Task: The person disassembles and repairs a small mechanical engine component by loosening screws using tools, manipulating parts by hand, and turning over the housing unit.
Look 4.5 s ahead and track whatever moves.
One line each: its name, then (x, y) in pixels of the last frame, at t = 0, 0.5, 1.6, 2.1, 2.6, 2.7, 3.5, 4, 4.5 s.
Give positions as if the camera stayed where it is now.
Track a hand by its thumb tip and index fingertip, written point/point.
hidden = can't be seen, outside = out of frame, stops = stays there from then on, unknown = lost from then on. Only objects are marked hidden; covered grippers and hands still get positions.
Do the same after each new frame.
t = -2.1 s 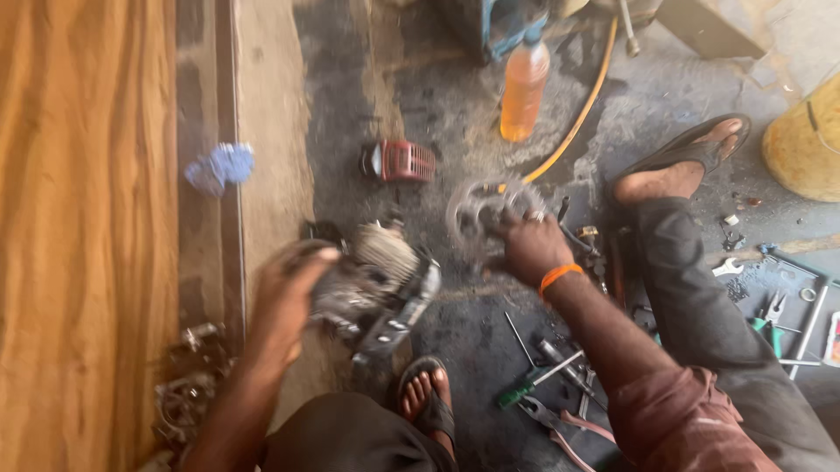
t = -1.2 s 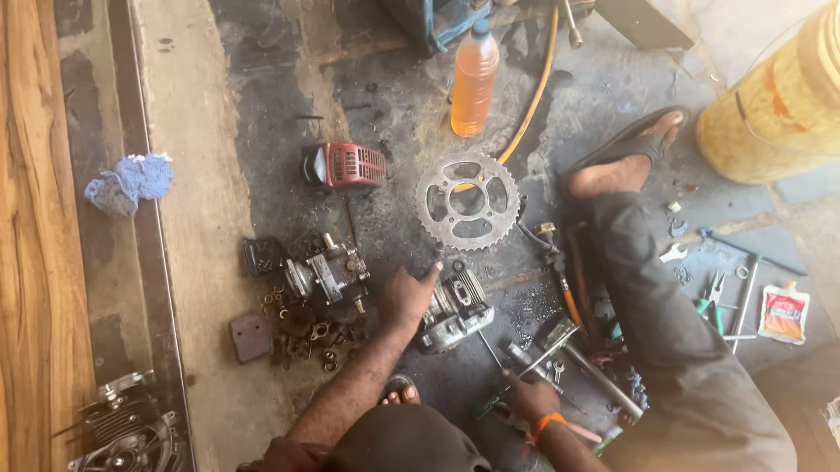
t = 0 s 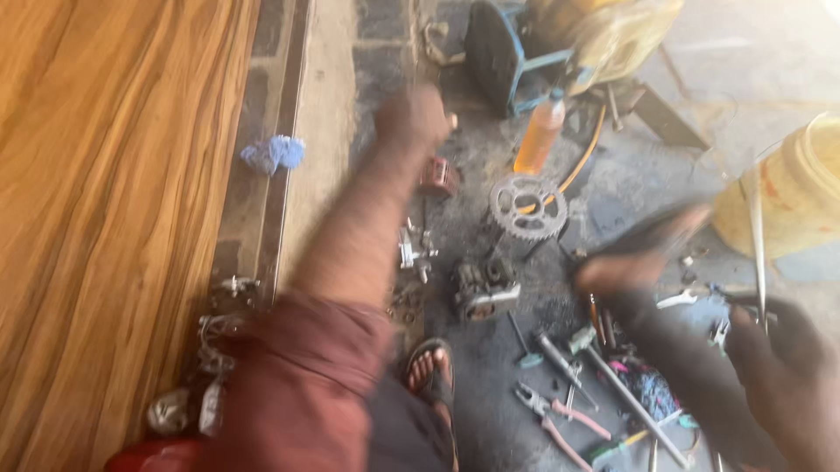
finned metal engine block: (484, 288) (492, 290) (490, 320) stops
long green-handled screwdriver: (761, 288) (548, 306) (540, 269) (529, 260) (534, 251) (533, 262) (528, 252) (521, 283) (519, 277)
left hand: (454, 123)/(430, 117) (476, 271)/(440, 286) (510, 299)/(484, 275) stops
right hand: (730, 285)/(722, 264) (561, 367)/(550, 356) (556, 366)/(557, 357) (559, 362)/(549, 349) (562, 335)/(553, 328) (564, 360)/(555, 344) (567, 347)/(547, 330) (546, 381)/(543, 361) (548, 376)/(542, 354)

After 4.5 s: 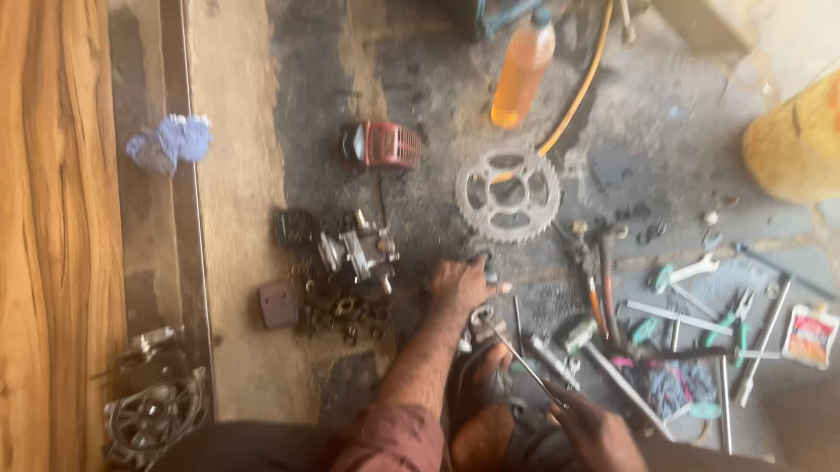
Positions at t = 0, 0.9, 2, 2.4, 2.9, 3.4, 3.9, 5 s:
long green-handled screwdriver: (542, 383) (535, 374) (544, 374) (545, 322) (554, 330) (547, 367) (541, 383) (538, 400)
left hand: (508, 291)/(478, 253) (506, 290)/(476, 256) (509, 291)/(477, 258) (510, 300)/(477, 256) (510, 308)/(482, 257) (508, 301)/(478, 254) (507, 303)/(476, 257) (502, 309)/(491, 269)
right hand: (558, 406)/(551, 378) (560, 413)/(550, 367) (576, 416)/(561, 368) (563, 327)/(576, 339) (574, 351)/(575, 349) (568, 399)/(566, 378) (551, 417)/(551, 382) (546, 426)/(550, 401)

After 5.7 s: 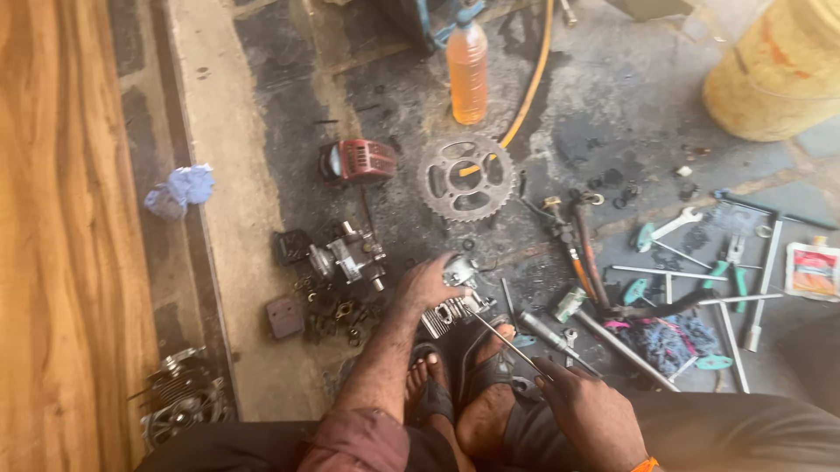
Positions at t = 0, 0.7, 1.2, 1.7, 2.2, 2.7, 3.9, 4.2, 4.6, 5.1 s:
finned metal engine block: (453, 302) (466, 297) (465, 292) (467, 295) (469, 289) (469, 287) (470, 286) (469, 284) (475, 278) (474, 277)
long green-handled screwdriver: (532, 362) (515, 350) (517, 351) (516, 348) (518, 335) (521, 336) (517, 343) (516, 333) (509, 348) (518, 322)
left hand: (470, 289)/(449, 247) (483, 281)/(450, 244) (481, 274)/(444, 246) (480, 271)/(445, 245) (473, 265)/(437, 249) (475, 267)/(440, 250) (476, 269)/(438, 256) (469, 264)/(432, 253) (475, 261)/(438, 252) (476, 259)/(441, 246)
right hand: (541, 385)/(538, 359) (527, 371)/(519, 343) (530, 367)/(531, 359) (528, 355)/(534, 363) (530, 343)/(543, 354) (533, 341)/(539, 345) (526, 355)/(540, 361) (534, 348)/(532, 342) (520, 371)/(521, 363) (527, 334)/(543, 341)

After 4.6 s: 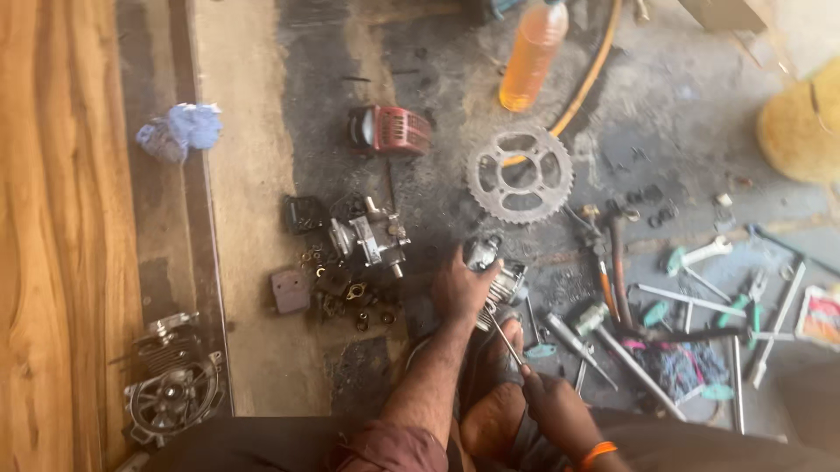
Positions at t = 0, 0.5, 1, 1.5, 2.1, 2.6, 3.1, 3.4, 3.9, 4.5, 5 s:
long green-handled screwdriver: (518, 361) (536, 337) (538, 334) (532, 344) (523, 343) (522, 343) (566, 383) (555, 381) (542, 349) (535, 362) (532, 373)
right hand: (528, 386)/(528, 377) (547, 352)/(559, 360) (549, 346)/(563, 352) (543, 358)/(553, 370) (533, 356)/(540, 360) (529, 356)/(533, 358) (575, 409)/(579, 389) (568, 408)/(573, 388) (562, 374)/(556, 358) (559, 389)/(546, 360) (541, 389)/(549, 383)

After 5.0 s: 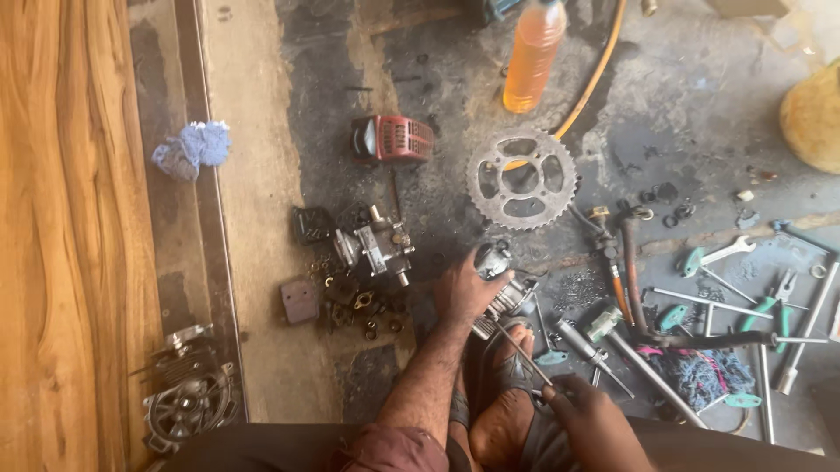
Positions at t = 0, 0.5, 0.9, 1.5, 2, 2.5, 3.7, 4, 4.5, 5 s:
long green-handled screwdriver: (542, 376) (545, 367) (543, 357) (544, 341) (545, 368) (557, 380) (534, 370) (546, 359) (577, 390) (563, 387)
left hand: (511, 275)/(475, 246) (503, 274)/(463, 247) (505, 273)/(467, 247) (504, 271)/(465, 245) (503, 272)/(466, 243) (500, 269)/(465, 244) (503, 272)/(463, 242) (502, 271)/(469, 236) (497, 262)/(458, 239) (503, 285)/(471, 244)
right hand: (552, 392)/(561, 386) (552, 385)/(568, 382) (547, 373)/(563, 372) (564, 359)/(567, 356) (571, 407)/(560, 365) (569, 410)/(572, 394) (540, 383)/(537, 396) (562, 387)/(568, 368) (584, 421)/(582, 410) (574, 401)/(575, 391)

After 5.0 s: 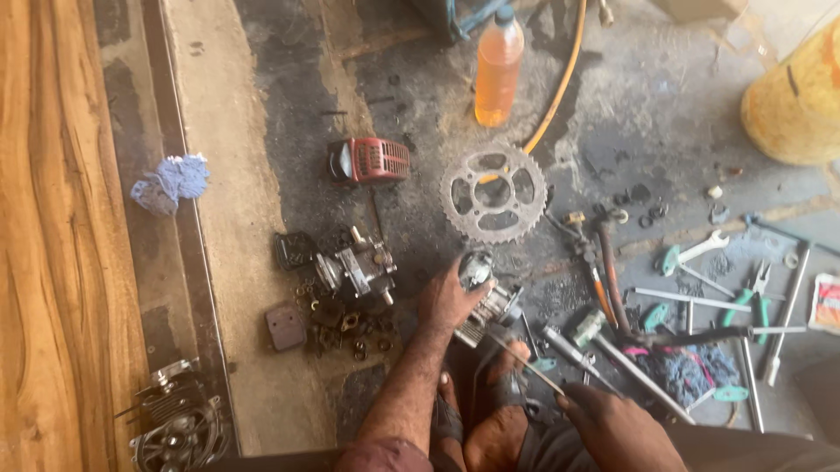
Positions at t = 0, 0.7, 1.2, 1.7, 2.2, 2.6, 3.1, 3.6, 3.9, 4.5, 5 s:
long green-handled screwdriver: (553, 385) (541, 370) (530, 387) (531, 385) (543, 395) (531, 385) (526, 385) (526, 379) (519, 382) (531, 397) (539, 389)
left hand: (492, 288)/(459, 249) (499, 289)/(459, 252) (498, 286)/(458, 250) (494, 290)/(453, 253) (488, 284)/(448, 253) (489, 286)/(447, 254) (489, 284)/(447, 255) (488, 286)/(447, 256) (486, 287)/(451, 256) (497, 305)/(460, 267) (500, 287)/(459, 249)
right hand: (563, 399)/(566, 389) (545, 378)/(563, 396) (540, 408)/(546, 398) (545, 429)/(550, 416) (557, 420)/(562, 410) (542, 384)/(540, 412) (538, 383)/(534, 401) (537, 375)/(532, 396) (524, 393)/(525, 409) (533, 393)/(535, 387) (559, 410)/(559, 395)

